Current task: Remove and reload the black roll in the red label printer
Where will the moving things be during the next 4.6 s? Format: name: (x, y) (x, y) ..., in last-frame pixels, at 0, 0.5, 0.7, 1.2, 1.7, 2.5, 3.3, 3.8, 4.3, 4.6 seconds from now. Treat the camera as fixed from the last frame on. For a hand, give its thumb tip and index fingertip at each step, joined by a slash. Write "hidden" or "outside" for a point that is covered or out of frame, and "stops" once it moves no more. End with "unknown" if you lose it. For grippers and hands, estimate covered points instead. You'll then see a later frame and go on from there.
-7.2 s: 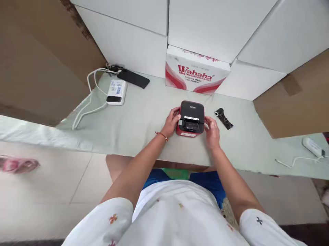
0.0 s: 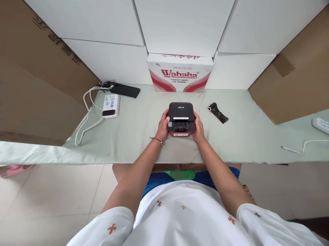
left hand: (168, 117)/(170, 109) (168, 117)/(171, 109) (168, 116)/(170, 109) (169, 116)/(170, 110) (172, 114)/(172, 104) (167, 120)/(170, 112) (170, 122)/(170, 111) stops
right hand: (197, 118)/(192, 110) (195, 118)/(192, 111) (195, 118)/(192, 111) (192, 116)/(190, 111) (189, 113)/(188, 109) (187, 122)/(186, 115) (186, 138)/(180, 129) (189, 129)/(183, 129) (188, 116)/(184, 114) (187, 117)/(184, 115)

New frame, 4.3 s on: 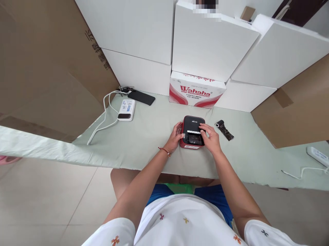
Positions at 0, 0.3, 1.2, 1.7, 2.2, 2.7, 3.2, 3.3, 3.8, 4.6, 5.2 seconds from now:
black label roll: hidden hidden hidden (193, 132) (192, 133) (209, 144) (206, 153) stops
black label roll: (224, 130) (224, 130) (224, 130) (224, 130) (224, 130) (224, 130) (221, 126) (222, 126) (218, 138) (200, 133) (195, 130)
right hand: (201, 130)/(197, 128) (200, 131)/(197, 129) (202, 128)/(199, 124) (207, 125)/(203, 123) (194, 132)/(191, 129) (214, 139)/(215, 137) (220, 125)/(218, 122) (220, 125)/(218, 121) (223, 135)/(223, 135) (198, 131)/(195, 126) (194, 128)/(191, 123)

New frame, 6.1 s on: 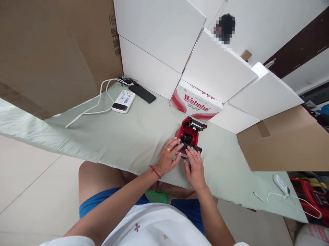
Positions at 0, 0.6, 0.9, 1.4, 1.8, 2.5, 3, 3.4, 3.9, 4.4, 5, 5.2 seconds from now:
black label roll: (198, 150) (198, 150) (198, 150) (198, 150) (198, 150) (198, 150) (198, 150) (198, 150) (198, 150) (198, 167) (193, 148) (191, 144)
black label roll: (187, 140) (187, 142) (187, 142) (187, 142) (187, 142) (187, 142) (187, 142) (186, 142) (204, 170) (219, 167) stops
left hand: (178, 153)/(183, 144) (176, 158)/(185, 152) (176, 158)/(186, 151) (181, 143)/(184, 133) (179, 141)/(183, 130) (179, 141)/(174, 124) (179, 140)/(175, 130) stops
right hand: (186, 161)/(184, 149) (201, 126)/(202, 120) (196, 137)/(193, 135) (194, 144)/(190, 141) (194, 144)/(190, 141) (188, 163)/(185, 152) (192, 138)/(189, 136) (188, 140)/(187, 136) (211, 163)/(209, 162) (196, 157)/(194, 152) (193, 141)/(190, 134) (191, 138)/(188, 133)

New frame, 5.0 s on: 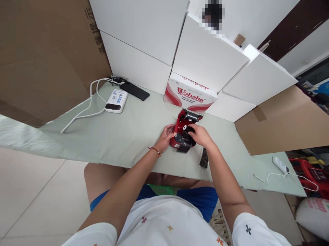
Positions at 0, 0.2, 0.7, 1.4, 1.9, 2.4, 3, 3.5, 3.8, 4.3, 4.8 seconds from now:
black label roll: (187, 136) (186, 134) (185, 133) (189, 133) (190, 132) (190, 132) (190, 132) (190, 132) (190, 132) (184, 135) (204, 153)
left hand: (176, 133)/(174, 125) (176, 133)/(173, 126) (175, 133)/(172, 126) (180, 150)/(185, 142) (177, 147)/(184, 138) (178, 129)/(181, 126) (174, 134)/(173, 118) (175, 133)/(171, 119) (170, 133)/(168, 128) (168, 139)/(172, 136) (168, 139)/(172, 137)
right hand: (190, 132)/(187, 126) (188, 130)/(185, 125) (185, 129)/(183, 124) (189, 148)/(185, 140) (195, 118)/(193, 117) (194, 136)/(188, 131) (185, 149)/(181, 141) (187, 153)/(181, 145) (190, 147)/(184, 143) (179, 129)/(180, 127) (207, 147)/(205, 146)

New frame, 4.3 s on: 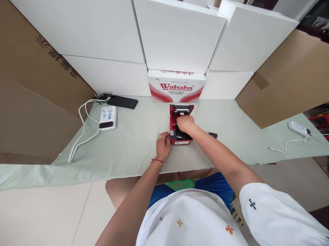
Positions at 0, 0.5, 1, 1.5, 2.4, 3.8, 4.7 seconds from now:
black label roll: (181, 131) (206, 142) (199, 138) stops
black label roll: (213, 136) (211, 136) (210, 136) (206, 146) (175, 128) hidden hidden
left hand: (167, 139)/(171, 135) (168, 139)/(171, 135) (167, 139)/(170, 136) (167, 139)/(171, 136) (181, 144)/(185, 133) (164, 134)/(173, 123) (172, 132)/(161, 116)
right hand: (175, 126)/(176, 124) (208, 135)/(207, 135) (213, 134)/(212, 132) (212, 143)/(207, 139) (181, 124)/(179, 121) (195, 134)/(183, 128) (193, 152)/(182, 140)

